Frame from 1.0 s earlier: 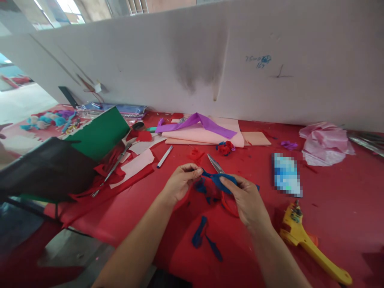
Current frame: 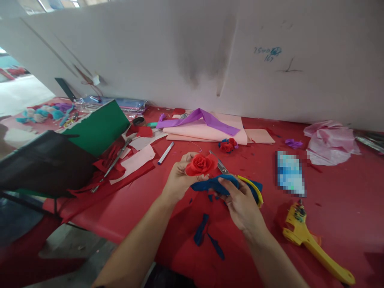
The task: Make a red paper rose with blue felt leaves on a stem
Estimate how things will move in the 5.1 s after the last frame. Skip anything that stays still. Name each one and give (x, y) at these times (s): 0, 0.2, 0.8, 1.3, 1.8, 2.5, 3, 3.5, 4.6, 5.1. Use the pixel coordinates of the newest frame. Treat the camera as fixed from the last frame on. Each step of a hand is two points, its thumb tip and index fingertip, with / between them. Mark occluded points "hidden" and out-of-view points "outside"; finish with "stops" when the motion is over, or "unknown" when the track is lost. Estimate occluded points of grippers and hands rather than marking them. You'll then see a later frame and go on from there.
red paper rose: (201, 165) (207, 168) (212, 167) (201, 166) (214, 161) (214, 166) (214, 167) (210, 162) (195, 153) (175, 158)
blue felt leaf pair: (215, 185) (216, 184) (214, 182) (207, 178) (215, 175) (217, 177) (214, 177) (209, 172) (193, 161) (175, 166)
folded blue felt scrap: (201, 230) (201, 230) (201, 230) (201, 230) (201, 230) (201, 230) (201, 230) (201, 230) (201, 230) (215, 186)
left hand: (208, 176)/(205, 174) (212, 179)/(209, 176) (211, 178)/(211, 169) (203, 170)/(201, 166) (207, 172)/(207, 171) (216, 178)/(214, 172) unknown
right hand: (219, 178)/(222, 180) (221, 177)/(223, 178) (220, 176)/(220, 174) (217, 178)/(215, 175) (223, 178)/(228, 174) (222, 178)/(223, 177) (223, 178)/(227, 175) (233, 173)/(231, 175) (207, 219)/(202, 210) (211, 187)/(209, 189)

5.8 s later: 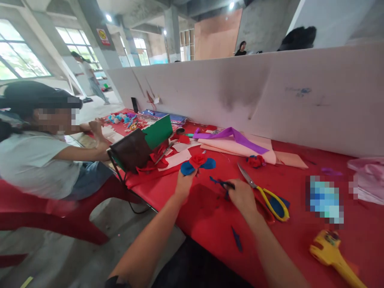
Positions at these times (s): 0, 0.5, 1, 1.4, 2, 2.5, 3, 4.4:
red paper rose: (198, 160) (197, 165) (188, 166) (182, 165) (188, 153) (222, 164) (241, 166) (246, 170)
blue felt leaf pair: (198, 166) (197, 172) (188, 173) (182, 172) (187, 161) (220, 172) (236, 173) (240, 174)
folded blue felt scrap: (229, 186) (237, 211) (226, 203) (203, 188) hidden hidden hidden hidden
thin blue felt scrap: (236, 238) (236, 238) (225, 208) (205, 192) hidden hidden hidden hidden
curly blue felt scraps: (218, 182) (220, 201) (210, 195) (205, 181) (212, 192) (212, 192) hidden hidden
left hand: (199, 168)/(198, 172) (198, 174)/(197, 178) (189, 174)/(189, 178) (183, 175)/(183, 179) (188, 164)/(186, 167) (221, 173)/(219, 176) (238, 176)/(235, 175) (240, 176)/(240, 178)
right hand: (227, 184)/(224, 185) (236, 214)/(232, 208) (225, 209)/(229, 190) (206, 193)/(204, 184) (142, 244)/(140, 234) (253, 170)/(238, 174) (250, 173)/(247, 174) (249, 173)/(248, 175)

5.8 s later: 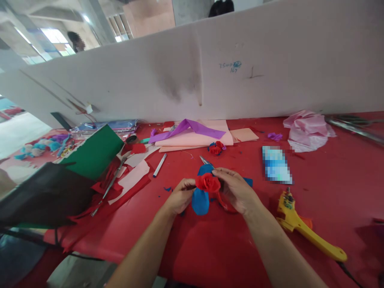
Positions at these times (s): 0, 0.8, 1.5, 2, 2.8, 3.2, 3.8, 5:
red paper rose: (209, 183) (205, 170) (200, 169) (203, 175) (205, 183) (203, 181) (195, 178) (205, 172)
blue felt leaf pair: (203, 192) (200, 180) (196, 176) (200, 179) (202, 188) (203, 186) (198, 182) (200, 178)
left hand: (202, 191)/(203, 190) (197, 181)/(195, 176) (198, 181)/(195, 181) (201, 185)/(200, 186) (199, 185)/(198, 193) (199, 186)/(193, 191) (196, 186)/(195, 182) (201, 182)/(199, 181)
right hand: (213, 171)/(214, 175) (218, 167)/(217, 170) (205, 190)/(201, 180) (205, 190)/(198, 185) (212, 172)/(212, 174) (214, 172)/(212, 173) (226, 165)/(216, 173) (212, 172)/(213, 175)

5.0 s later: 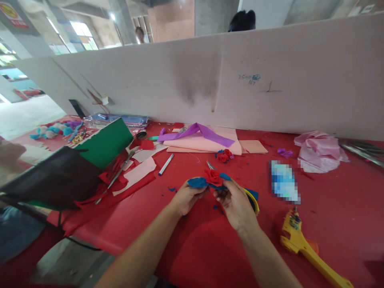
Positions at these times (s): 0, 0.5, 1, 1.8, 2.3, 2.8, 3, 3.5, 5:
red paper rose: (214, 178) (214, 178) (213, 172) (205, 165) (212, 165) (216, 165) (216, 167) stops
yellow glue gun: (305, 247) (305, 247) (305, 247) (302, 247) (298, 238) (266, 218) (240, 205) (237, 201) (238, 203)
right hand: (222, 179)/(221, 182) (219, 180)/(219, 181) (212, 183)/(216, 182) (297, 252)/(289, 234) (305, 248)/(300, 240) (256, 224)/(255, 215) (232, 210)/(233, 198) (227, 206)/(229, 196) (228, 206)/(229, 197)

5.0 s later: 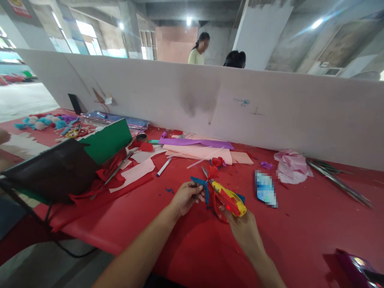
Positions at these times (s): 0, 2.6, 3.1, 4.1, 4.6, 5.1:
red paper rose: (212, 172) (216, 174) (217, 177) (219, 183) (217, 183) (213, 184)
blue felt leaf pair: (202, 185) (207, 184) (209, 184) (211, 189) (210, 189) (208, 189)
yellow glue gun: (230, 200) (277, 234) stops
left hand: (206, 187)/(202, 191) (209, 190)/(205, 191) (208, 191)/(204, 192) (210, 197)/(209, 187) (206, 185)/(208, 186) (206, 184)/(205, 185)
right hand: (222, 204)/(222, 198) (216, 182)/(217, 184) (220, 181)/(222, 185) (222, 179)/(223, 181) (220, 180)/(221, 181) (216, 181)/(217, 184)

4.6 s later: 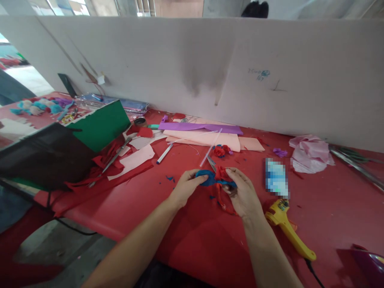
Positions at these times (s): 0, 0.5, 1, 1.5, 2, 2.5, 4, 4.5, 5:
red paper rose: (221, 174) (217, 175) (218, 175) (222, 174) (218, 170) (217, 171) (213, 171) stops
blue felt leaf pair: (214, 180) (211, 180) (213, 180) (217, 177) (210, 177) (208, 176) stops
left hand: (210, 176)/(211, 176) (209, 174)/(208, 176) (208, 174)/(208, 175) (211, 181)/(209, 178) (208, 180)/(207, 180) (209, 182)/(207, 181) (205, 182)/(198, 179) stops
right hand: (226, 170)/(227, 171) (221, 172)/(222, 174) (221, 172)/(222, 175) (224, 170)/(224, 175) (230, 169)/(225, 168) (224, 176)/(226, 169) (212, 178)/(212, 179) (219, 175)/(220, 174) (222, 172)/(220, 172)

